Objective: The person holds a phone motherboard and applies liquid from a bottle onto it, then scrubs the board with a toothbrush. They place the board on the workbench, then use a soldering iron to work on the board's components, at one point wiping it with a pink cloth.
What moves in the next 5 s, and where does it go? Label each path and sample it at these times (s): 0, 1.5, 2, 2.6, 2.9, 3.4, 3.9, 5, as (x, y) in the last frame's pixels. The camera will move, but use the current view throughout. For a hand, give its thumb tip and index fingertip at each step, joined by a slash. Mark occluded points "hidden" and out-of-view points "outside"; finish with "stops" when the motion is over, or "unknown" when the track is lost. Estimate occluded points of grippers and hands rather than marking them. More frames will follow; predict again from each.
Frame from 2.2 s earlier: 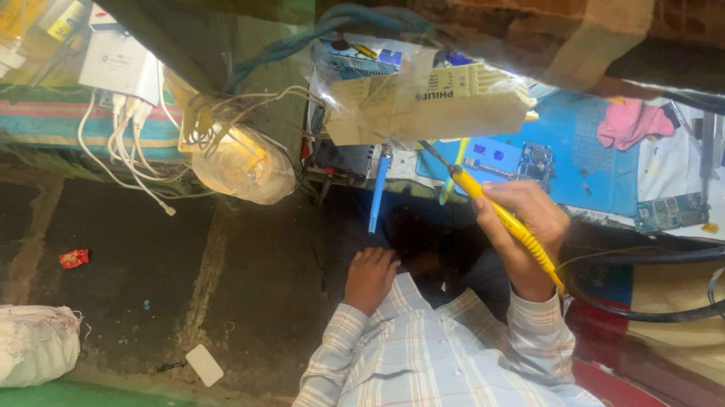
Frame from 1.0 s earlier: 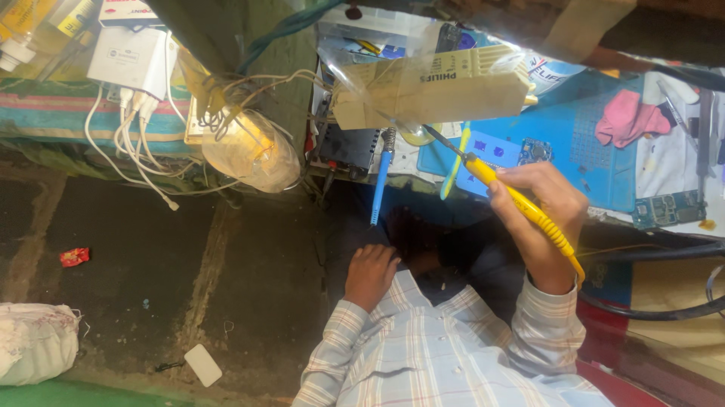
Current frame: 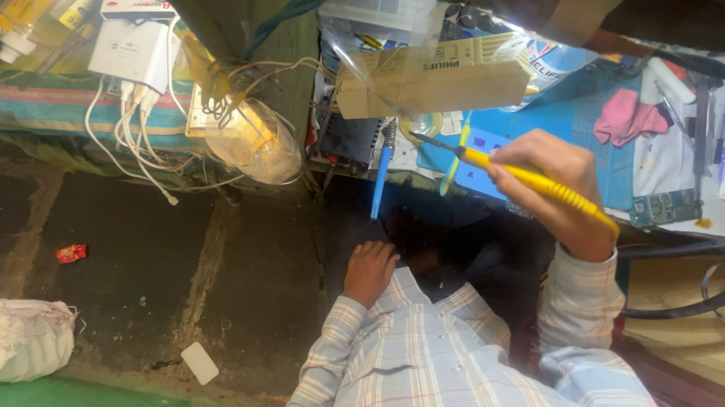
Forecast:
yellow soldering iron: (504, 171) (497, 160) (597, 210) (656, 256) (653, 273) (663, 272) (636, 237) (632, 233)
left hand: (396, 257)/(392, 249) (396, 257)/(392, 248) (394, 259)/(390, 250) (394, 256)/(391, 248) (455, 238)/(455, 232) (529, 173)/(525, 156) stops
right hand: (495, 173)/(500, 163) (490, 160)/(495, 156) (625, 245)/(629, 221) (674, 280)/(685, 259) (674, 296)/(668, 272) (662, 275)/(669, 267) (626, 230)/(642, 225) (625, 229)/(640, 224)

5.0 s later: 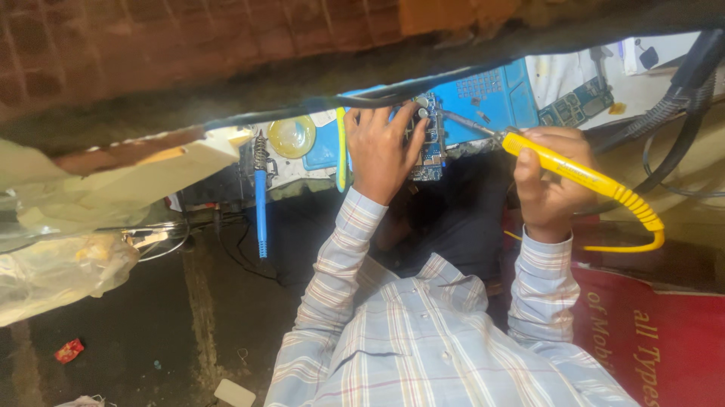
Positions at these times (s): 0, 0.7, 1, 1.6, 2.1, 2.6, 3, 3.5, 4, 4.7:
yellow soldering iron: (535, 153) (530, 151) (526, 153) (529, 156) (527, 153) (520, 157) (530, 155) (575, 164) (535, 170) (392, 207)
left hand: (423, 122)/(414, 105) (424, 122)/(414, 106) (423, 122)/(413, 105) (424, 123)/(414, 108) (424, 123)/(413, 108) (425, 123)/(413, 108) (424, 121)/(413, 110) (421, 148)/(399, 110) (441, 231)/(431, 198) (404, 218)/(407, 202)
right hand: (526, 151)/(540, 140) (519, 150)/(533, 137) (516, 152)/(528, 140) (520, 156)/(537, 143) (518, 152)/(531, 140) (504, 152)/(515, 142) (514, 154)/(528, 135) (578, 171)/(594, 149) (558, 186)/(544, 165) (433, 249)/(414, 243)

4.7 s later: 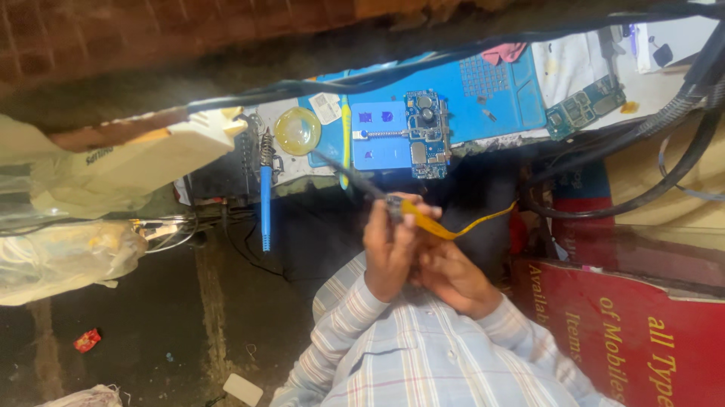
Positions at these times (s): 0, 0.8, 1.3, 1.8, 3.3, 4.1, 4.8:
yellow soldering iron: (397, 206) (385, 136) (382, 138) (377, 137) (386, 144) stops
pink cloth: (503, 53) (503, 53) (503, 53) (496, 34) (435, 113) (420, 143) (430, 126)
left hand: (408, 216)/(411, 200) (398, 146)/(385, 142) (397, 146)/(383, 140) (405, 149)/(382, 136) (408, 149)/(391, 133) (404, 148)/(393, 135) (402, 147)/(395, 136)
right hand: (438, 249)/(419, 243) (438, 168)/(429, 172) (445, 167)/(431, 174) (493, 30)/(499, 5) (445, 103)/(429, 104) (423, 154)/(417, 145) (432, 119)/(430, 113)

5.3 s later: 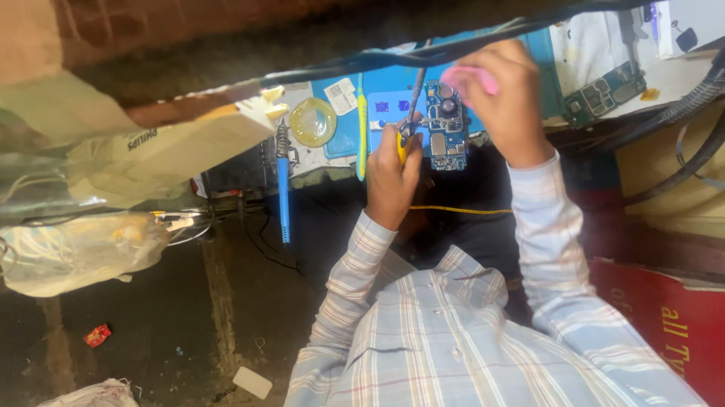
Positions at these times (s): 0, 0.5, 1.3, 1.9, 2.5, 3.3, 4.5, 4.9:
pink cloth: (471, 79) (435, 91) (461, 58) (467, 87) (462, 144) (458, 164) (463, 125) (464, 141)
right hand: (461, 81)/(459, 73) (441, 96)/(435, 95) (466, 67)/(454, 66) (475, 89)/(462, 86) (464, 155)/(454, 150) (449, 183)/(441, 170) (450, 121)/(447, 113) (466, 151)/(461, 147)

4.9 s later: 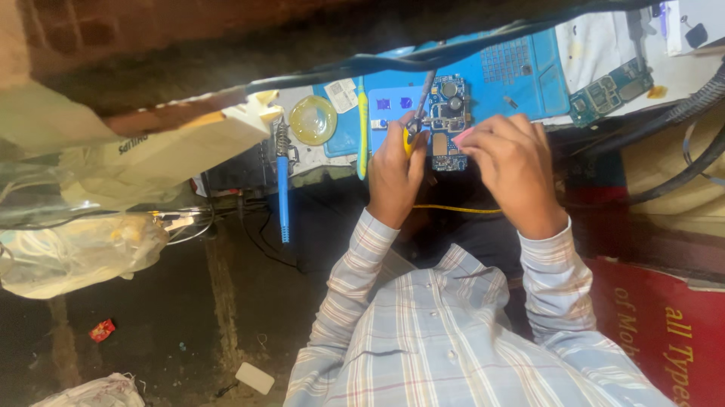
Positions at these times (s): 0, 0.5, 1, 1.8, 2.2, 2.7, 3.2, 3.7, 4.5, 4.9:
yellow soldering iron: (410, 132) (407, 130) (406, 131) (394, 161) (502, 208) (530, 212) (620, 177) (588, 165) (592, 157) (578, 153)
pink cloth: (466, 139) (468, 135) (487, 116) (547, 73) stops
left hand: (423, 135)/(412, 118) (423, 134)/(415, 119) (421, 133)/(412, 125) (415, 163)/(407, 151) (500, 231)/(505, 208) (528, 233)/(536, 208) (458, 119)/(443, 97) (446, 111)/(447, 79) (427, 113)/(434, 96) (422, 119)/(427, 103)
right hand: (468, 149)/(463, 145) (471, 142)/(468, 138) (483, 116)/(480, 108) (499, 146)/(505, 143) (434, 270)/(424, 251) (545, 233)/(540, 208) (624, 193)/(647, 175) (570, 169)/(586, 146) (577, 157)/(587, 140) (555, 145)/(565, 139)

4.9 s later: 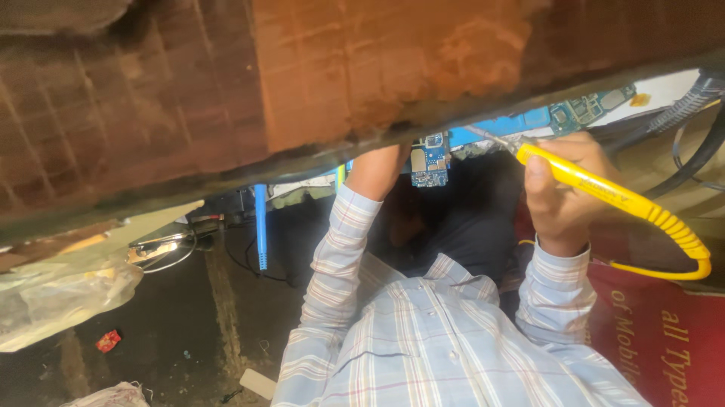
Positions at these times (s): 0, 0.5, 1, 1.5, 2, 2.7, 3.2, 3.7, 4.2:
yellow soldering iron: (557, 168) (534, 158) (530, 156) (531, 145) (552, 126) (534, 138) (558, 136) (534, 144) (539, 151)
left hand: (407, 130)/(411, 114) (412, 142)/(414, 133) (416, 140)/(415, 127) (418, 139)/(418, 121) (419, 116)/(419, 104) (423, 120)/(419, 109) (424, 115)/(417, 106) (423, 115)/(420, 106) (423, 111)/(413, 105)
right hand: (533, 161)/(545, 153) (513, 151)/(527, 145) (505, 149)/(518, 135) (507, 142)/(522, 133) (517, 119)/(529, 113) (500, 133)/(514, 120) (521, 130)/(535, 124) (499, 137)/(513, 132) (509, 143)/(519, 135)

